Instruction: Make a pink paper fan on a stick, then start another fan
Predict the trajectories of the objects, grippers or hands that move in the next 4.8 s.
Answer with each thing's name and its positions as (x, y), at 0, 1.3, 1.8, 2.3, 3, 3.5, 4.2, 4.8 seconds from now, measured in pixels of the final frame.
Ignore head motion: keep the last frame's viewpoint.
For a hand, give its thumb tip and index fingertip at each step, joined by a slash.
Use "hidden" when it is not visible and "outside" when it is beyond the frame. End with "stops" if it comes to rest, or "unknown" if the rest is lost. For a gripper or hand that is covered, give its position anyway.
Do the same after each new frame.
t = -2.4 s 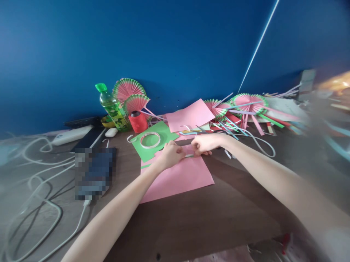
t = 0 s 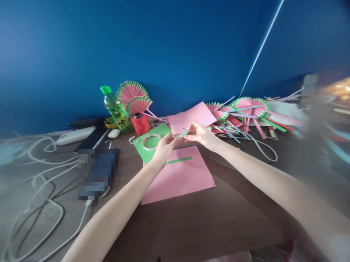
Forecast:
short piece of white tape: (183, 135) (182, 134) (182, 135) (180, 136) (190, 149) (191, 156) stops
left hand: (182, 138)/(176, 143) (179, 138)/(177, 143) (180, 139)/(178, 144) (177, 138)/(175, 143) (185, 151)/(184, 156) unknown
right hand: (184, 138)/(191, 131) (185, 132)/(185, 134) (184, 131)/(185, 133) (183, 132)/(184, 133) (199, 148)/(199, 149) (196, 155)/(201, 157) (197, 157)/(202, 160) (195, 158)/(201, 161)

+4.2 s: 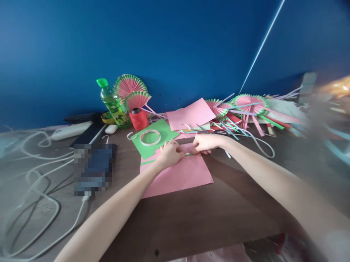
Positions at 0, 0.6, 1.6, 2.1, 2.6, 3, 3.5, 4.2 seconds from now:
narrow green paper strip: (148, 162) (148, 162) (148, 162) (148, 162) (148, 162) (148, 162) (173, 157) (171, 156)
left hand: (184, 152)/(180, 156) (184, 153)/(181, 156) (183, 154)/(181, 156) (185, 154)/(177, 156) (182, 155)/(171, 154) (180, 155)/(170, 154) (180, 156)/(169, 155) (172, 152)/(170, 151)

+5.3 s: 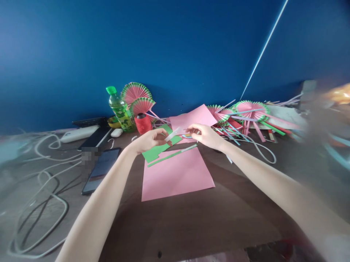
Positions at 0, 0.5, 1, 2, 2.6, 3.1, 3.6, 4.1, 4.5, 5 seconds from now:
white tape roll: (173, 135) (175, 138) (175, 136) (176, 138) (176, 137) (167, 137) (164, 136) (161, 134) (159, 132) (163, 135)
black-handled scissors: hidden hidden hidden hidden (216, 147) (214, 143) (209, 139) (201, 131) (195, 133) (193, 138)
left hand: (169, 141)/(169, 141) (179, 148)/(182, 138) (177, 143)/(179, 135) (175, 144)/(178, 139) (174, 140)/(176, 139) (169, 138)/(168, 136) (169, 137)/(167, 135) (166, 135)/(164, 134) (162, 134)/(160, 131) (167, 137)/(166, 133)
right hand: (192, 135)/(187, 134) (183, 139)/(176, 133) (184, 137)/(179, 135) (181, 140)/(183, 141) (190, 132)/(191, 133) (219, 143)/(214, 137) (215, 140)/(210, 139) (204, 131)/(200, 132) (200, 137)/(191, 135) (199, 145)/(191, 144)

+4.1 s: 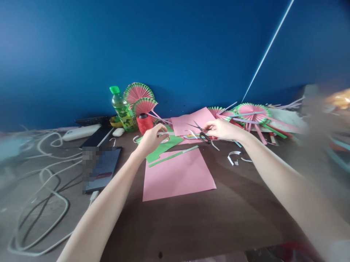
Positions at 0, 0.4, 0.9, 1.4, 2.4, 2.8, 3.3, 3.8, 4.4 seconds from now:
black-handled scissors: (203, 132) (198, 134) (196, 139) stops
left hand: (168, 136)/(166, 134) (164, 134)/(162, 131) (170, 138)/(169, 133) (174, 140)/(173, 137) stops
right hand: (206, 133)/(202, 133) (202, 138)/(193, 136) (201, 146)/(193, 144) (200, 148)/(189, 145) (201, 149)/(190, 145) (201, 149)/(191, 146) (201, 148)/(192, 147) stops

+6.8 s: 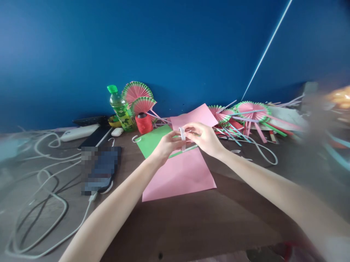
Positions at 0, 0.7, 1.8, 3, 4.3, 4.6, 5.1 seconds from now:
white tape roll: (182, 138) (179, 139) (175, 137) (173, 134) (170, 133) (173, 133) (171, 137)
left hand: (188, 142)/(184, 136) (182, 133)/(178, 138) (175, 130)/(177, 134) (177, 136)/(177, 130) (175, 140)/(176, 134) (177, 135)/(179, 127) (173, 135)/(175, 123)
right hand: (185, 133)/(181, 129) (184, 136)/(183, 138) (182, 141)/(182, 145) (182, 143)/(180, 146) (186, 134)/(185, 136) (183, 141)/(181, 144) (185, 138)/(183, 139)

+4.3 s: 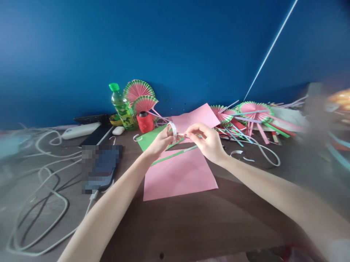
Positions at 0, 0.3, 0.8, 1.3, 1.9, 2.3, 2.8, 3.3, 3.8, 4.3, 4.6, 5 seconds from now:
white tape roll: (172, 132) (176, 132) (173, 136) (174, 137) (174, 139) (151, 137) hidden hidden hidden (147, 142) stops
long piece of white tape: hidden hidden (181, 136) (188, 124) (189, 129) (190, 132) (179, 140) (174, 147) (165, 153) (164, 157) stops
left hand: (177, 139)/(178, 133) (179, 134)/(181, 126) (175, 134)/(177, 122) (178, 139)/(185, 127) (171, 136)/(179, 124) (156, 139)/(159, 129) (170, 141)/(169, 146) (165, 155)/(166, 158) (157, 158)/(156, 160) (153, 162)/(154, 164) stops
right hand: (189, 133)/(187, 135) (186, 141)/(183, 143) (187, 137)/(185, 138) (199, 120)/(200, 122) (198, 125)/(199, 127) (202, 115)/(204, 118) (189, 129)/(193, 132) (181, 141)/(185, 142) (173, 148)/(178, 149) (171, 154)/(177, 154) stops

